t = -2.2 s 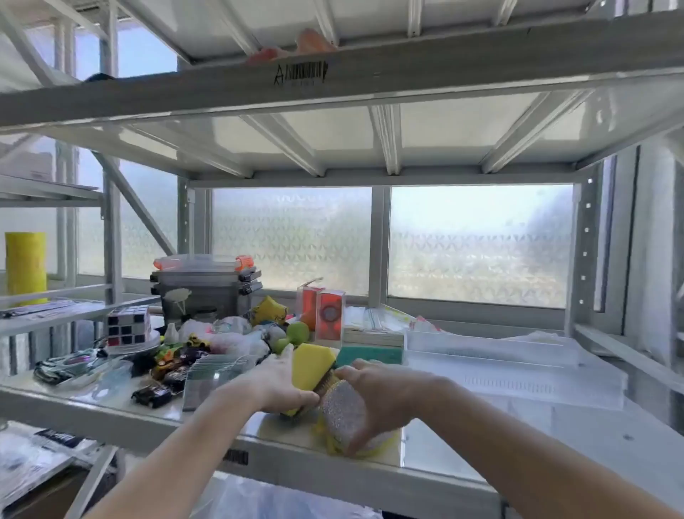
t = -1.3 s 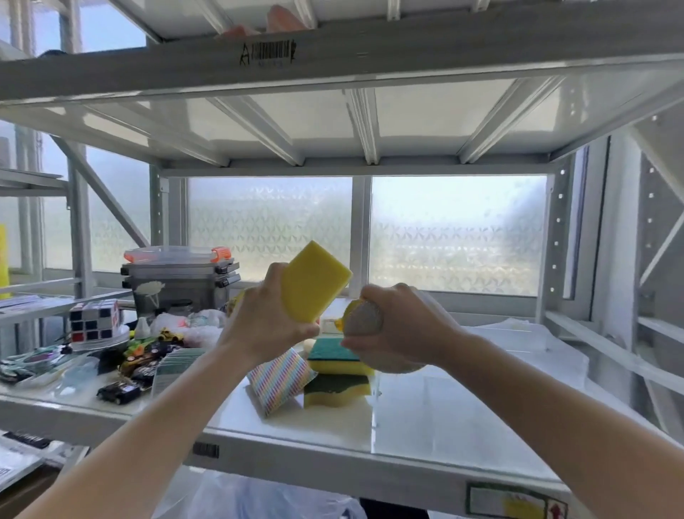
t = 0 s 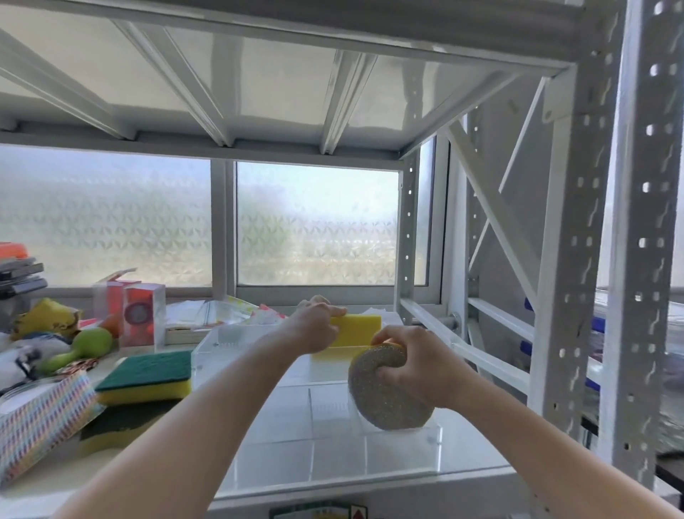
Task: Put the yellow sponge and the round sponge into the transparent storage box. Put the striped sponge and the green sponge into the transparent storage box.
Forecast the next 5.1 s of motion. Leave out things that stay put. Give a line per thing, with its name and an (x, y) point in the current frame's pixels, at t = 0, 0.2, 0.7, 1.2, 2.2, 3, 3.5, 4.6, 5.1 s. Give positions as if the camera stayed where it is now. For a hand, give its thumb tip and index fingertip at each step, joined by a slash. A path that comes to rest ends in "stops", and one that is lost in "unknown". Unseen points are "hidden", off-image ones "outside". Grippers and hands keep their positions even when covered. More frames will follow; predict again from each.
yellow rectangular sponge: (353, 331) (354, 330) (359, 331) (361, 333) (312, 341) stops
striped sponge: (45, 424) (45, 424) (45, 424) (45, 424) (45, 424) (35, 394) (49, 278) (248, 310) (262, 348)
green and yellow rectangular sponge: (146, 377) (146, 377) (146, 377) (146, 377) (146, 377) (125, 367) (165, 274) (355, 296) (343, 316)
left hand: (336, 323)/(347, 306) (336, 323)/(344, 304) (340, 316)/(350, 308) (346, 337)/(355, 308) (19, 422)/(26, 367) (35, 413)/(59, 374) (32, 290)/(53, 263) (230, 307)/(212, 258) (241, 343)/(245, 318)
right hand: (374, 364)/(365, 338) (377, 378)/(367, 357) (385, 368)/(369, 346) (369, 413)/(358, 358) (106, 390)/(118, 332) (128, 393)/(144, 349) (164, 307)/(185, 255) (361, 333)/(363, 280) (348, 345)/(340, 290)

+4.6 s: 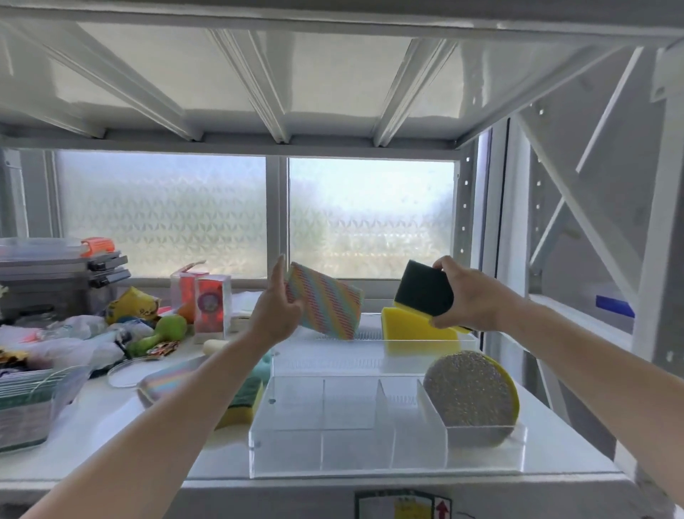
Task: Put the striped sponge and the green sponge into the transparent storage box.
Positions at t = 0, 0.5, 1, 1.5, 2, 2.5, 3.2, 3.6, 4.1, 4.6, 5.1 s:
striped sponge: (325, 301) (338, 338) (332, 353) (332, 353) (332, 353) (332, 353) (332, 353) (332, 353) (332, 353) (332, 353) (320, 353)
green and yellow rectangular sponge: (423, 290) (410, 309) (423, 320) (416, 333) (404, 345) (405, 344) (399, 347) (398, 346) (399, 347) (415, 332) (415, 332)
left hand: (301, 298)/(283, 251) (311, 333)/(312, 308) (322, 328)/(330, 319) (312, 324)/(323, 332) (342, 334)/(346, 339) (339, 327)/(331, 357) (327, 325)/(315, 361) (324, 326)/(321, 355) (320, 322)/(318, 348) (296, 330)/(308, 313) (300, 333)/(313, 313)
right hand: (431, 327)/(431, 274) (417, 338)/(405, 284) (419, 327)/(407, 300) (418, 330)/(406, 318) (409, 315)/(375, 292) (413, 325)/(381, 304) (412, 324)/(373, 302) (407, 323)/(377, 302) (403, 319)/(377, 303) (340, 328)/(343, 325) (352, 342)/(351, 345)

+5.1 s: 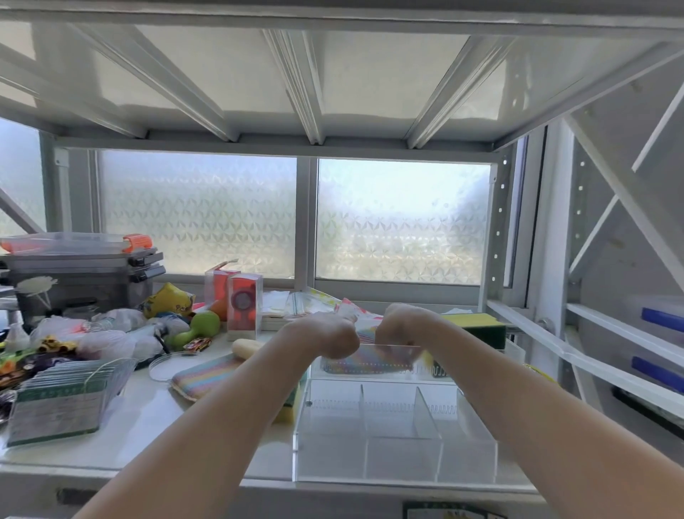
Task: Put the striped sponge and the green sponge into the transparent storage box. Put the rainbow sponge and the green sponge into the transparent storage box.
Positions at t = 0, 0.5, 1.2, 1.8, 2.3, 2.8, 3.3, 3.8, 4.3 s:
striped sponge: (368, 357) (363, 321) (358, 332) stops
rainbow mesh sponge: (204, 378) (204, 378) (204, 378) (204, 357) (208, 363) (198, 327) (325, 278) (379, 325) (350, 315)
wavy green and yellow sponge: (289, 405) (289, 405) (289, 405) (255, 394) (254, 385) (251, 350) (376, 290) (443, 316) (391, 344)
left hand: (340, 335)/(350, 315) (336, 313)/(346, 291) (217, 376)/(209, 334) (214, 378)/(191, 337) (221, 380)/(195, 349) (219, 353)/(183, 308) (329, 316)/(310, 260) (355, 341)/(369, 306) (361, 333)/(363, 308)
right hand: (392, 347)/(391, 350) (375, 328)/(388, 308) (230, 377)/(240, 332) (229, 420)/(234, 372) (230, 411)/(237, 367) (230, 373)/(236, 331) (366, 314)/(355, 255) (437, 341)/(418, 269) (384, 369)/(366, 300)

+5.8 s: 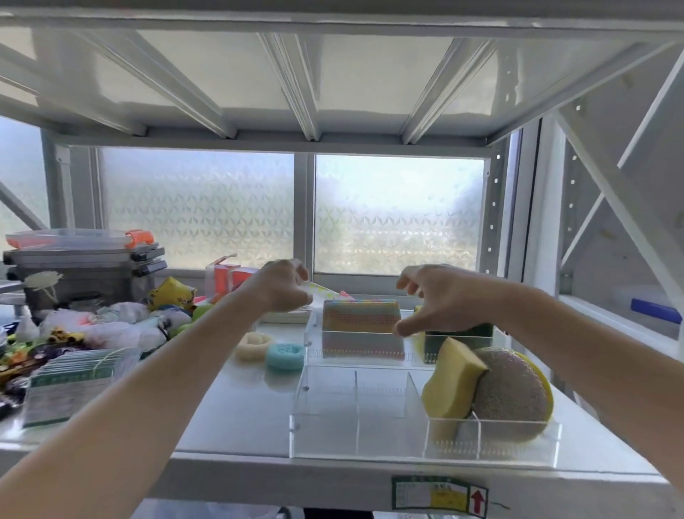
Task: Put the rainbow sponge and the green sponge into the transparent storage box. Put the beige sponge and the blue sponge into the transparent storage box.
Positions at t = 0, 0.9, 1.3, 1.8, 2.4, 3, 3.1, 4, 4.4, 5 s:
beige ring sponge: (253, 346) (261, 345) (253, 342) (281, 311) (339, 389) (328, 405) stops
blue ring sponge: (285, 356) hidden hidden (321, 312) (389, 395) (386, 407) stops
left hand: (308, 296)/(309, 278) (263, 357)/(263, 330) (254, 345)/(251, 336) (293, 310)/(272, 316) (359, 388)/(328, 386) (352, 406)/(329, 396) (357, 407)/(331, 388) (361, 387)/(362, 356) (356, 406)/(363, 369) (363, 377)/(364, 350)
right hand: (387, 332)/(393, 284) (269, 373)/(272, 359) (268, 351)/(262, 342) (307, 293)/(315, 289) (378, 359)/(389, 359) (384, 380)/(387, 374) (385, 378)/(391, 379) (377, 366)/(380, 358) (370, 406)/(366, 371) (371, 383)/(360, 345)

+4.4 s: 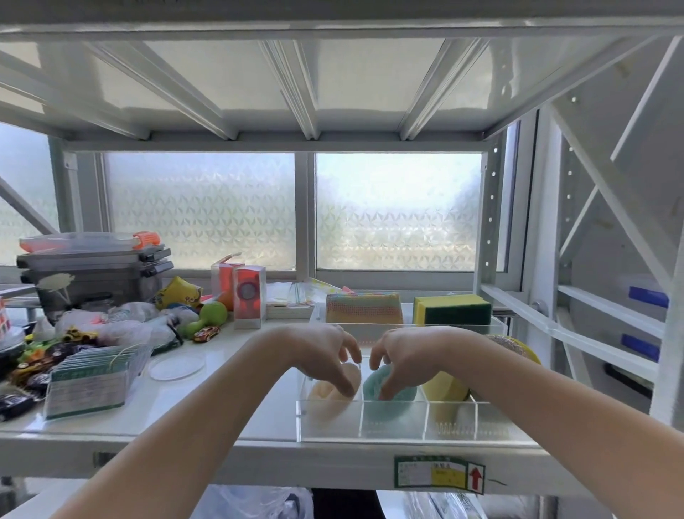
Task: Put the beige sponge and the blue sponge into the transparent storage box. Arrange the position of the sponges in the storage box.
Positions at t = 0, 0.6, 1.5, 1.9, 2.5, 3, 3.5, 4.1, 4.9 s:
rainbow mesh sponge: (364, 311) (364, 311) (360, 306) (357, 302) (350, 290) (357, 308) (357, 304) (353, 301) (364, 300)
left hand: (360, 392)/(366, 358) (365, 365)/(367, 340) (341, 326)/(341, 288) (345, 321)/(341, 287) (320, 306)/(330, 279) (332, 305)/(333, 276) (336, 309)/(342, 286) (330, 301)/(337, 285) (360, 288)/(364, 266)
right hand: (373, 392)/(369, 360) (373, 370)/(363, 335) (381, 322)/(370, 287) (378, 321)/(375, 292) (381, 296)/(378, 295) (376, 319)/(373, 277) (378, 323)/(369, 287) (375, 321)/(370, 303) (405, 293)/(405, 255)

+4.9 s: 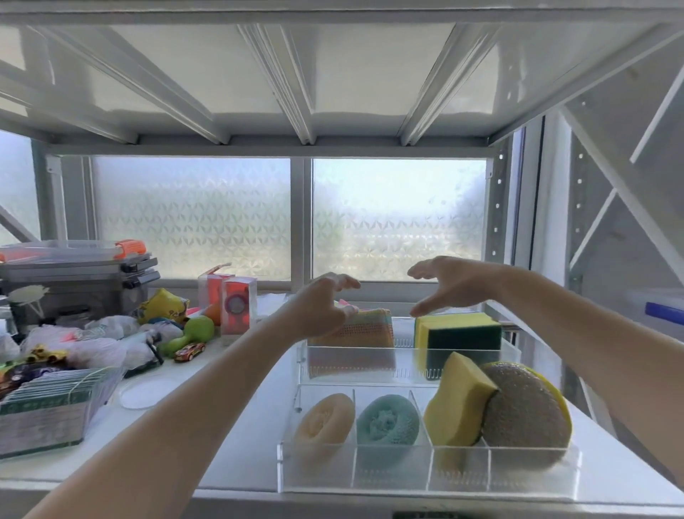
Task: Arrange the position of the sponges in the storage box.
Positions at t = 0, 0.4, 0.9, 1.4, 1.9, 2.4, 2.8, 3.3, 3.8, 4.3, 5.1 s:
green and yellow rectangular sponge: (463, 340) (463, 340) (453, 336) (457, 294) (454, 318) (453, 334) (453, 335) (456, 336) (446, 340) stops
left hand: (356, 307)/(361, 282) (438, 339)/(430, 300) (432, 340)/(431, 317) (419, 283)/(421, 286) (427, 333)/(429, 300) (427, 338)/(423, 298) (427, 343)/(420, 304) (435, 345)/(423, 306) (364, 336)/(368, 293) (317, 347)/(336, 310) (323, 332)/(337, 289)
right hand: (407, 313)/(406, 269) (491, 337)/(478, 300) (480, 346)/(471, 322) (477, 307)/(469, 279) (471, 334)/(458, 295) (469, 341)/(454, 299) (475, 345)/(455, 307) (475, 344)/(456, 308) (437, 325)/(428, 279) (373, 345)/(358, 295) (377, 338)/(370, 280)

